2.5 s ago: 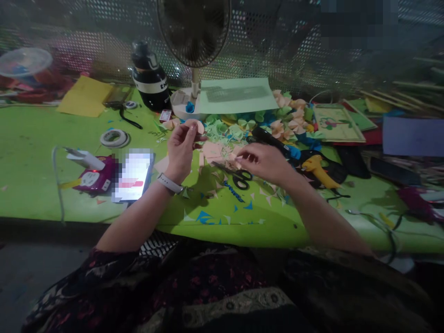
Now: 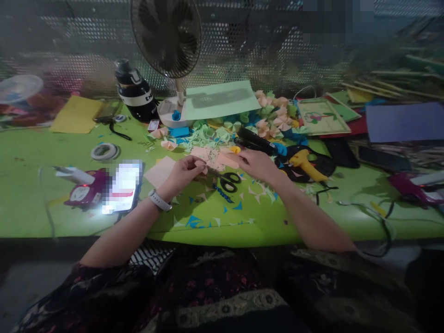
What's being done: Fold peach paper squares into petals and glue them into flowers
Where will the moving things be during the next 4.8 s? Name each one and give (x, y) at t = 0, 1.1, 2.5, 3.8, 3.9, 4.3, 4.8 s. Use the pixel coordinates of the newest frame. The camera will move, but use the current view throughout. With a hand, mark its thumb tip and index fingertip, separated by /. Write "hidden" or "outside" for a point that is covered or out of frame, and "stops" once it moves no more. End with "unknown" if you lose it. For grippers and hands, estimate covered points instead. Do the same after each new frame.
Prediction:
folded peach paper piece: (229, 160) (221, 149) (216, 164) (217, 166) (217, 166) (214, 168) (212, 171)
left hand: (209, 165)/(206, 167) (199, 153)/(205, 155) (211, 167)/(206, 147) (214, 170)/(210, 152) (213, 169)/(209, 151) (216, 174)/(212, 154) (215, 178)/(214, 156)
right hand: (238, 160)/(239, 166) (236, 157)/(231, 155) (223, 168)/(229, 149) (220, 171)/(223, 148) (220, 170)/(224, 148) (219, 172)/(219, 152) (218, 174)/(225, 178)

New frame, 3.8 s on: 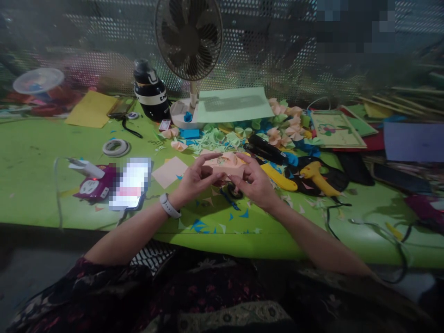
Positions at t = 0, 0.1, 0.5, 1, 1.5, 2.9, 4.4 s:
folded peach paper piece: (228, 171) (227, 171) (225, 173) (222, 176) (226, 172) (226, 176) (214, 165)
left hand: (225, 175)/(220, 156) (224, 175)/(220, 156) (226, 180)/(223, 158) (224, 184)/(224, 160) (220, 164)/(216, 168) (229, 181)/(227, 186) (218, 162)/(210, 165)
right hand: (230, 177)/(234, 154) (230, 176)/(235, 154) (229, 178)/(230, 157) (228, 179)/(234, 184) (230, 174)/(235, 184) (230, 176)/(230, 180) (233, 185)/(241, 184)

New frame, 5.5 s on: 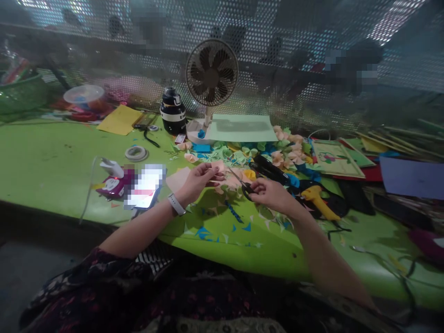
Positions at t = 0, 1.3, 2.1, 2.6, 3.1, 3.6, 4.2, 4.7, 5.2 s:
left hand: (221, 168)/(216, 171) (226, 175)/(221, 179) (224, 172)/(221, 177) (225, 171)/(224, 177) (222, 169)/(221, 173) stops
right hand: (248, 197)/(251, 192) (231, 200)/(243, 194) (231, 197)/(244, 196) (230, 198)/(243, 196) (232, 197)/(245, 196) (234, 197)/(246, 196) (233, 197)/(244, 196) (234, 197)/(246, 196) (235, 197)/(247, 197)

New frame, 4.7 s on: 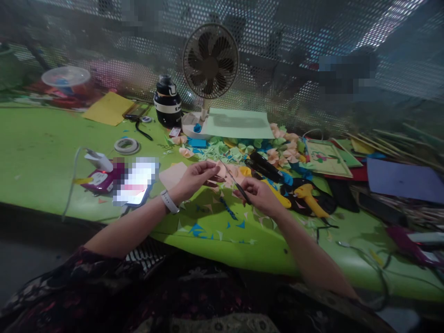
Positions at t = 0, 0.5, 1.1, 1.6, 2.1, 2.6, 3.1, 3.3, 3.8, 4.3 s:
folded peach paper piece: (221, 170) (220, 170) (213, 162) (211, 169) (211, 167) (208, 165) (216, 168) (220, 169) stops
black-handled scissors: (239, 187) (239, 186) (243, 177) (240, 179) (236, 182) (230, 173) hidden hidden hidden hidden
left hand: (222, 169)/(218, 172) (220, 168)/(218, 170) (207, 156)/(208, 163) (213, 166)/(214, 161) (211, 162)/(206, 147) (211, 159)/(206, 159) (221, 172)/(219, 164) (223, 175)/(222, 167) (222, 170)/(216, 174) (222, 171)/(215, 173)
right hand: (230, 194)/(242, 193) (231, 194)/(243, 194) (240, 182)/(250, 184) (240, 184)/(245, 184) (238, 180)/(240, 182) (219, 187)/(219, 185) (219, 174)/(219, 170) (222, 174)/(223, 167) (221, 177)/(225, 167) (222, 176)/(228, 166)

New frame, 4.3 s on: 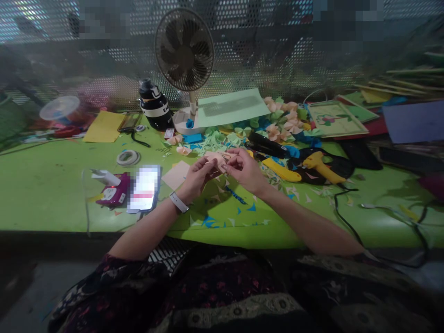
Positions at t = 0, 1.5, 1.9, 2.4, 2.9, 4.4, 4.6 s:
folded peach paper piece: (217, 161) (224, 166) (224, 166) (224, 165) (224, 166) (203, 152) (203, 152)
left hand: (219, 160)/(214, 165) (221, 165)/(218, 171) (221, 166)/(217, 172) (220, 165)/(220, 169) (222, 167)/(220, 171) (203, 153)/(200, 156) (203, 152)/(200, 155)
right hand: (221, 166)/(226, 154) (224, 165)/(233, 168) (224, 166)/(234, 167) (225, 165)/(232, 166) (225, 168)/(231, 169) (255, 162)/(255, 162) (250, 168)/(251, 169)

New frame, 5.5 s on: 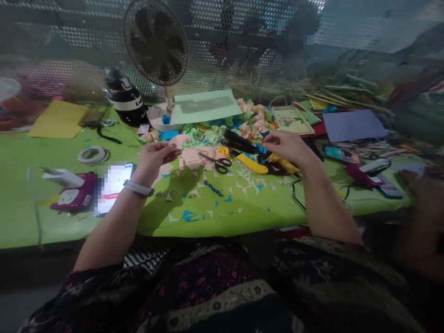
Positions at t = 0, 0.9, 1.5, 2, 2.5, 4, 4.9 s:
folded peach paper piece: (178, 142) (181, 147) (184, 156) (190, 183) (195, 187) hidden hidden
black stapler: (239, 142) (237, 137) (210, 187) stops
left hand: (176, 144)/(175, 147) (180, 148)/(176, 151) (185, 155)/(182, 158) (189, 184)/(184, 187) (194, 187)/(191, 190) stops
right hand: (263, 146)/(263, 145) (241, 143)/(240, 135) (220, 186)/(216, 180) (215, 187)/(216, 179) (193, 173)/(197, 168) (176, 168)/(183, 166) (177, 167)/(183, 167)

